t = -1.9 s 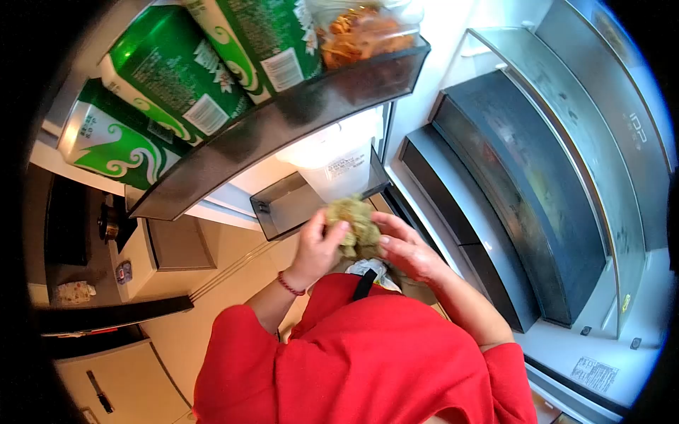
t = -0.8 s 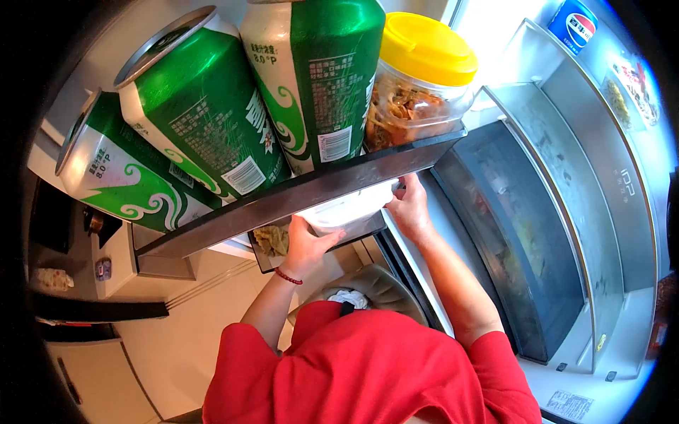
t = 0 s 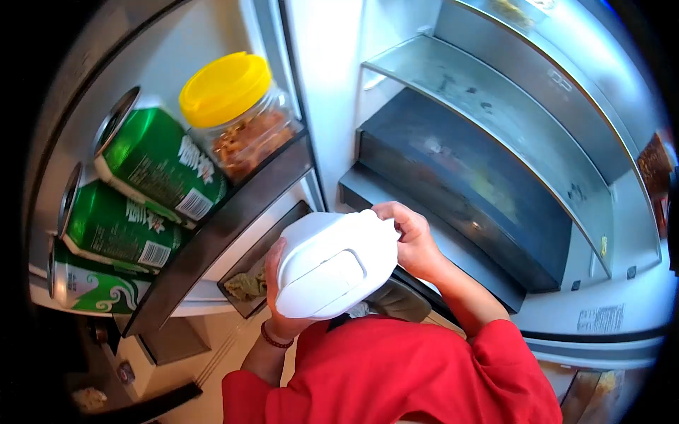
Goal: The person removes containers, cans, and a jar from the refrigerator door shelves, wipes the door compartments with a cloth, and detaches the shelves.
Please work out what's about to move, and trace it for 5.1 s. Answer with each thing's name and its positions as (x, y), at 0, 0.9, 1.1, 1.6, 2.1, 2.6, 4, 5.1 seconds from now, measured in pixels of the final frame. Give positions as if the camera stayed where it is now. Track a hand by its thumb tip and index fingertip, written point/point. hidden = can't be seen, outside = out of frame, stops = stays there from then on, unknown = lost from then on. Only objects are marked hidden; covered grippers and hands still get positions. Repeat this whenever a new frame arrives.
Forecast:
white lidded plastic pitcher: (334, 263) (547, 212) (554, 210) (542, 209) (506, 223) (482, 221) (488, 230) (488, 230)
green beer can: (98, 284) (98, 284) (98, 284) (98, 284) (98, 284) (98, 284) hidden (100, 264)
left hand: (343, 302)/(283, 247) (498, 255)/(505, 172) (518, 240)/(525, 166) (514, 226)/(521, 173) (481, 240)/(489, 192) (461, 234)/(465, 198) (388, 245)/(388, 230) (105, 300)/(45, 285)
right hand: (373, 236)/(373, 218) (575, 236)/(573, 217) (578, 229)/(574, 221) (563, 237)/(560, 229) (528, 251)/(526, 244) (504, 242)/(503, 233) (399, 253)/(394, 244) (149, 266)/(65, 202)

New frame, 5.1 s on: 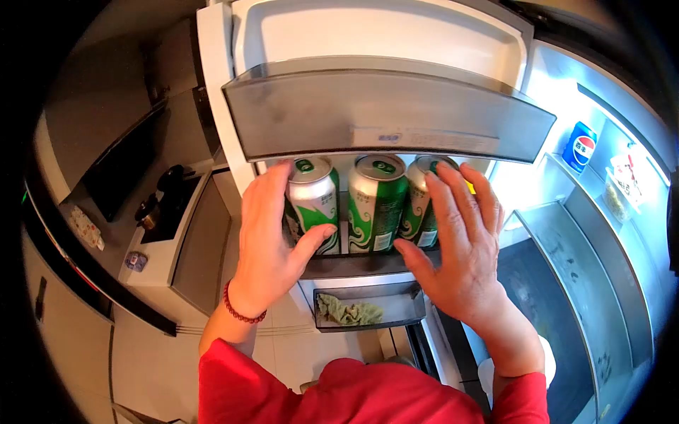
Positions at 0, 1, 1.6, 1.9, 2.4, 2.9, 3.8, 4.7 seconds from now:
green beer can: (313, 204) (299, 273) (525, 283) (576, 264) (603, 260) (648, 260) (528, 288) (538, 276)
left hand: (320, 228)/(289, 164) (345, 311)/(283, 213) (532, 321)/(553, 249) (579, 283)/(586, 234) (603, 273)/(608, 230) (635, 273)/(637, 224) (516, 308)/(523, 273) (525, 288)/(531, 261)
right hand: (410, 245)/(432, 182) (346, 313)/(364, 220) (510, 315)/(569, 273) (557, 284)/(601, 259) (584, 268)/(621, 255) (635, 267)/(667, 265) (518, 295)/(553, 279) (528, 285)/(547, 279)

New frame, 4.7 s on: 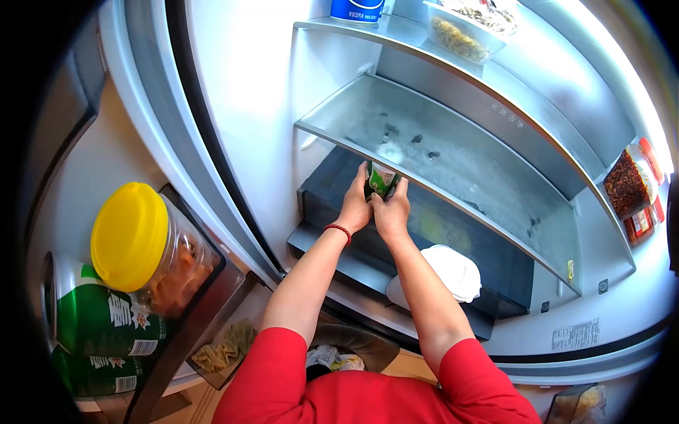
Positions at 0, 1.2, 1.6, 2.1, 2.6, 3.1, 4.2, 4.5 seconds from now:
green beer can: (98, 373) (79, 363) (83, 358) hidden (335, 323) (341, 212) (345, 160) (344, 172)
right hand: (376, 195)/(398, 174) outside/(86, 393) outside/(90, 387) outside (366, 379)/(390, 353) (346, 263)/(367, 217) (342, 209)/(363, 175) (347, 234)/(350, 210)

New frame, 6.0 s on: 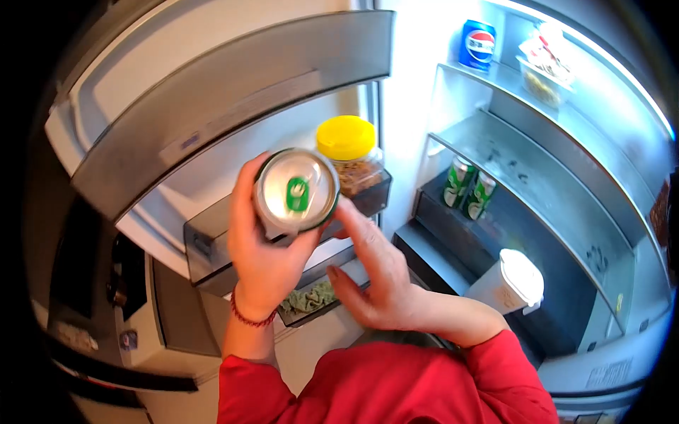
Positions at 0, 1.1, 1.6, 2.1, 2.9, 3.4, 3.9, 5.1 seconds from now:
green beer can: (297, 194) (487, 213) (501, 212) (514, 202) (501, 214) stops
clear jar with yellow lid: (350, 154) (350, 154) (350, 154) (350, 154) (350, 154) (350, 154) (349, 157) (534, 166)
left hand: (323, 214)/(268, 158) (491, 232)/(486, 194) (505, 226)/(498, 196) (518, 217)/(510, 198) (452, 256)/(453, 238) (318, 280)/(316, 272) (339, 209)/(294, 143) (525, 178)/(525, 126)
right hand: (339, 272)/(342, 204) (467, 254)/(498, 227) (484, 237)/(509, 221) (494, 223)/(516, 215) (445, 261)/(448, 243) (358, 281)/(348, 273) (355, 187)/(373, 134) (532, 185)/(556, 162)

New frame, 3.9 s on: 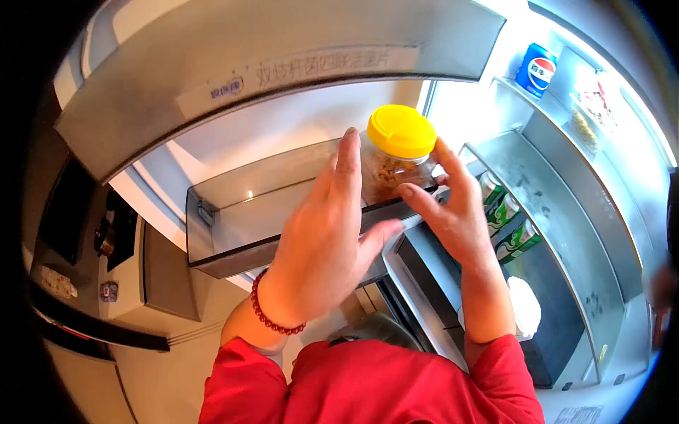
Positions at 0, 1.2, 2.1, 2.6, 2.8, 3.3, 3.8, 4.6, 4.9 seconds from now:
green cleaning cloth: (321, 279) (321, 279) (321, 279) (318, 281) (326, 276) (376, 299) (168, 317) (156, 81) (258, 36)
clear jar with yellow lid: (398, 154) (565, 206) (570, 201) stops
left hand: (384, 213)/(356, 126) (557, 217)/(571, 168) (432, 294)/(441, 285) (305, 291)/(307, 277) (318, 285)/(317, 268) (364, 321)/(373, 282) (156, 317)/(123, 306) (161, 92)/(203, 60) (275, 36)/(311, 32)
right hand: (401, 190)/(431, 136) (562, 226)/(588, 210) (458, 259)/(461, 244) (344, 280)/(339, 266) (339, 283)/(334, 257) (388, 316)/(385, 264) (445, 191)/(321, 128) outside outside

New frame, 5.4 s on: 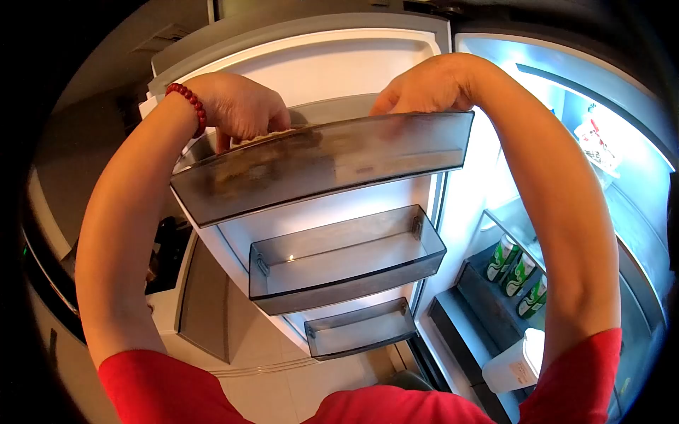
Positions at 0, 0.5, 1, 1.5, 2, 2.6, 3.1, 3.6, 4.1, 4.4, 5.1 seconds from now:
green cleaning cloth: (271, 161) (279, 165) (275, 160) (290, 163) (290, 163) (290, 163) (290, 163) (290, 163) (354, 147) (375, 145) (340, 166)
white and blue medicine box: (393, 159) (382, 142) (372, 85) (439, 75) (597, 261) (596, 303) (613, 316) hidden hidden hidden hidden
left hand: (263, 159)/(271, 154) (321, 143)/(328, 116) (322, 104)/(317, 88) (348, 95)/(355, 44) (567, 264)/(572, 246) (576, 313)/(587, 292) (574, 275)/(583, 257) (232, 112)/(239, 108) (320, 152)/(339, 129) (349, 175)/(376, 156) (320, 158)/(340, 151)
right hand: (382, 137)/(381, 134) (394, 147)/(398, 138) (387, 68)/(392, 49) (455, 61)/(467, 46) (602, 267)/(610, 250) (604, 318)/(604, 316) (580, 255)/(581, 241) (314, 92)/(311, 89) (386, 118)/(371, 109) (412, 130)/(406, 125) (377, 129)/(379, 139)

